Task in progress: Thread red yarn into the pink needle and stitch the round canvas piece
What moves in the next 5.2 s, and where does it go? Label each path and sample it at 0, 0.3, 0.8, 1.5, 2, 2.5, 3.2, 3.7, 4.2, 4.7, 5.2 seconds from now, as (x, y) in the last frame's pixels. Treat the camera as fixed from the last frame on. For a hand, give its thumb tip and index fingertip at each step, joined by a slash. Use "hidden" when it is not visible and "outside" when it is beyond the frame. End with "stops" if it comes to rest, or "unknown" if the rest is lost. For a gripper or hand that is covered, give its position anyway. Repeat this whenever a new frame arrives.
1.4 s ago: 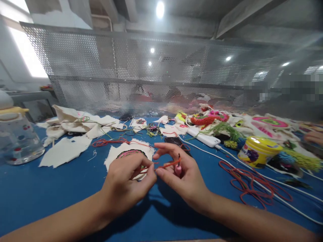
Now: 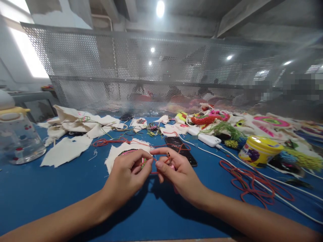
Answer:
red yarn strand: (157, 173) (159, 170) (160, 170) (158, 164) (159, 167) (159, 167) (160, 169) (161, 169) (158, 167) stops
left hand: (151, 161)/(154, 165) (154, 162)/(156, 168) (156, 165)/(161, 166) (153, 164)/(156, 170) (156, 167)/(159, 173) (156, 168)/(159, 172) (156, 168)/(160, 171) (156, 168)/(162, 163) (154, 168)/(159, 171) stops
right hand: (154, 160)/(150, 156) (154, 159)/(156, 164) (157, 157)/(161, 171) (159, 162)/(161, 175) (159, 163)/(161, 173) (159, 163)/(161, 176) (158, 162)/(160, 176) (158, 168)/(164, 176) (155, 163)/(160, 175) (155, 161)/(163, 174) (155, 160)/(161, 175)

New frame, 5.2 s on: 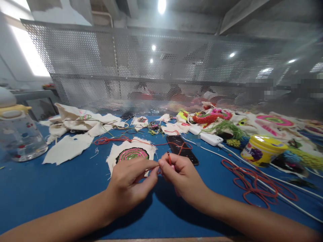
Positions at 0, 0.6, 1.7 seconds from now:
pink punch needle: (170, 162) (158, 162) hidden
red yarn strand: (159, 166) (156, 163) (152, 161)
left hand: (157, 167)/(162, 168) (154, 163)/(156, 170) (154, 163)/(158, 159)
right hand: (157, 159)/(163, 174) (156, 165)/(159, 181) (156, 170)/(157, 186)

